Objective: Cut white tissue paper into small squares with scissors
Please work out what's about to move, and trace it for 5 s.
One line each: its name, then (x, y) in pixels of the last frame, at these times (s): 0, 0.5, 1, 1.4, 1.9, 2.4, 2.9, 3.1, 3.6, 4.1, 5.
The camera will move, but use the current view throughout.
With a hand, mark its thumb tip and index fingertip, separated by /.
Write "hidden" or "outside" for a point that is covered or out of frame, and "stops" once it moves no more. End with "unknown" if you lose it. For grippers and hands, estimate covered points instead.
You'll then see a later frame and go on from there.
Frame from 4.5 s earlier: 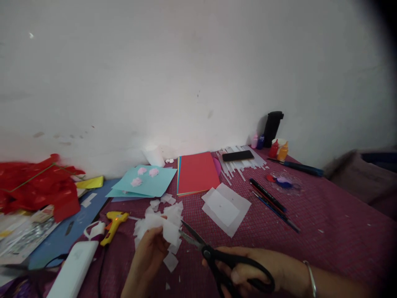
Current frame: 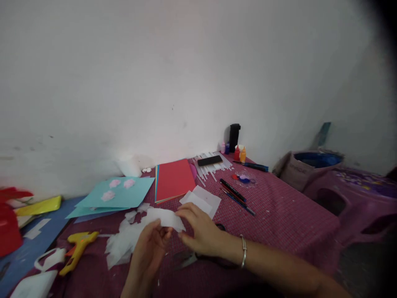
white tissue paper strip: (167, 219) (162, 231) hidden hidden hidden hidden hidden hidden hidden hidden hidden
rectangular white tissue paper piece: (197, 203) (197, 203) (196, 206) (197, 206) (195, 205) (186, 221) (185, 218) (184, 220) (183, 221) (183, 220) (164, 219)
left hand: (163, 222)/(161, 221) (152, 225)/(152, 227) unknown
right hand: (181, 236)/(175, 218) (175, 221)/(173, 224) (208, 209)/(202, 204) (203, 220)/(198, 203) (202, 220)/(199, 204) (202, 222)/(201, 222) (196, 218)/(193, 210) (198, 213)/(192, 208) (196, 213)/(191, 208) (195, 212)/(196, 214) unknown

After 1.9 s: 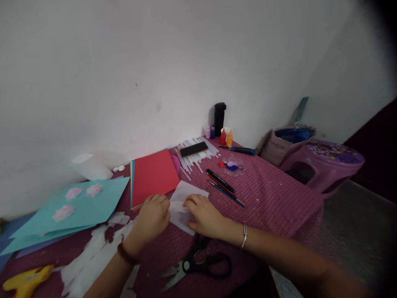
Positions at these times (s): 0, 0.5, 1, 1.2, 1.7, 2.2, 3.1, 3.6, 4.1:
black-handled scissors: (190, 265) (190, 265) (190, 265) (190, 265) (190, 265) (190, 265) (192, 257) (193, 253) (172, 247)
rectangular white tissue paper piece: (179, 209) (169, 230) (168, 227) (167, 228) (166, 229) (167, 228) (135, 245) (114, 235) (117, 237)
left hand: (166, 211)/(169, 213) (161, 252)/(165, 244) (153, 239)/(156, 246) (154, 240)/(155, 236) (151, 243)/(153, 239) (154, 242)/(153, 255) (137, 233)/(140, 239) (106, 232)/(106, 225) (107, 236)/(106, 224)
right hand: (188, 225)/(183, 207) (189, 228)/(187, 228) (181, 224)/(177, 214) (184, 215)/(176, 210) (181, 215)/(175, 209) (180, 215)/(181, 216) unknown

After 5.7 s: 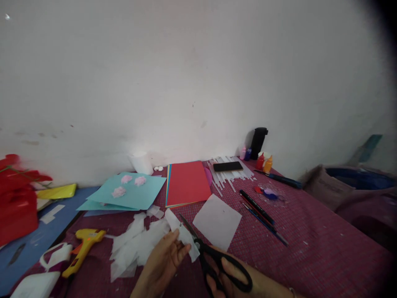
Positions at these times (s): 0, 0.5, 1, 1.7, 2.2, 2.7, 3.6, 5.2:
black-handled scissors: (200, 248) (200, 247) (201, 243) (218, 260) (207, 277) (207, 275) (207, 275) hidden
rectangular white tissue paper piece: (182, 233) (183, 233) (191, 239) (170, 242) (155, 255) (172, 251) (193, 233) (137, 246)
left hand: (181, 233)/(178, 234) (184, 233)/(186, 232) (197, 244)/(200, 243) (175, 240)/(172, 239) (154, 263)/(156, 250) (172, 259)/(177, 250) (188, 232)/(178, 218) (136, 254)/(136, 255)
right hand: (224, 259)/(202, 257) (223, 259)/(202, 261) (223, 258)/(200, 261) (241, 281)/(223, 278) (216, 271)/(207, 264) (176, 245)/(179, 245) (196, 226)/(199, 229) unknown

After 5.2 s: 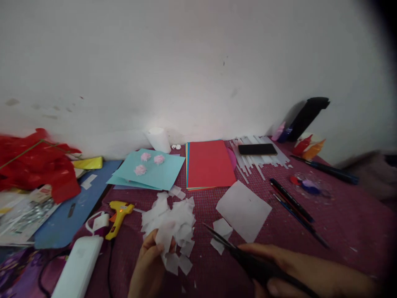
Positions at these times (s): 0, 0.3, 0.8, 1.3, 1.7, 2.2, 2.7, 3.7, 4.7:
black-handled scissors: hidden (209, 248) (199, 236) (197, 226) (203, 233) (196, 233) (194, 228) (196, 230) (204, 213)
rectangular white tissue paper piece: (166, 234) (170, 231) (174, 226) (168, 237) (164, 226) (170, 229) (172, 231) (175, 218) hidden
left hand: (166, 243)/(166, 241) (169, 240)/(168, 242) (173, 233)/(173, 233) (170, 233)/(171, 237) (166, 224)/(165, 221) (175, 228)/(174, 226) (174, 230)/(174, 230) (175, 221)/(174, 229) (158, 205)/(158, 197)

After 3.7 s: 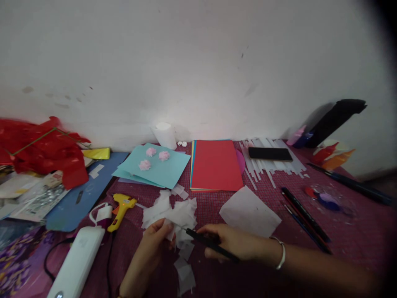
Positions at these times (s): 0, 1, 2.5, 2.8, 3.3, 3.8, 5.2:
black-handled scissors: (196, 236) (206, 220) (198, 261) (189, 265) (188, 268) (188, 251) (190, 264)
left hand: (176, 223)/(173, 231) (159, 204)/(160, 195) (156, 247)/(149, 261) (147, 245)/(147, 243) (149, 247)/(149, 247) (156, 258)/(153, 259) (159, 256)/(153, 267)
right hand: (203, 258)/(196, 246) (228, 223)/(207, 237) (215, 259)/(204, 286) (208, 263)/(199, 292) (209, 266)/(197, 295) (205, 257)/(192, 272) outside/(193, 281)

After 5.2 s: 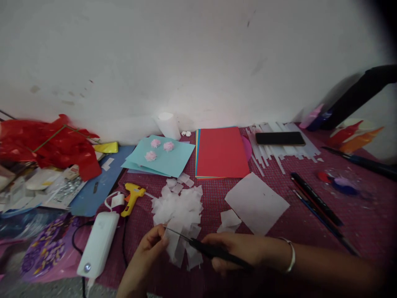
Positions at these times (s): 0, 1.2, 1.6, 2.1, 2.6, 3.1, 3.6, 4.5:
black-handled scissors: (197, 244) (194, 235) (194, 232) (199, 226) (192, 224) (197, 208) (198, 228) (197, 225)
white tissue paper strip: (173, 237) (170, 228) (173, 224) (163, 213) (169, 213) hidden hidden hidden
white tissue paper strip: (179, 253) (179, 253) (179, 253) (179, 253) (179, 253) (179, 253) (172, 238) (158, 227)
left hand: (168, 237)/(164, 246) (170, 226)/(170, 230) (173, 221)/(172, 228) (166, 217)/(164, 219) (173, 214)/(172, 216) (165, 225)/(162, 220) (175, 233)/(166, 239) (162, 217)/(158, 212)
right hand: (213, 274)/(201, 258) (206, 261)/(198, 250) (203, 259)/(196, 245) (210, 246)/(204, 241) (202, 240)/(198, 238) (209, 211)/(198, 224) (213, 233)/(207, 244) (206, 247)/(201, 242)

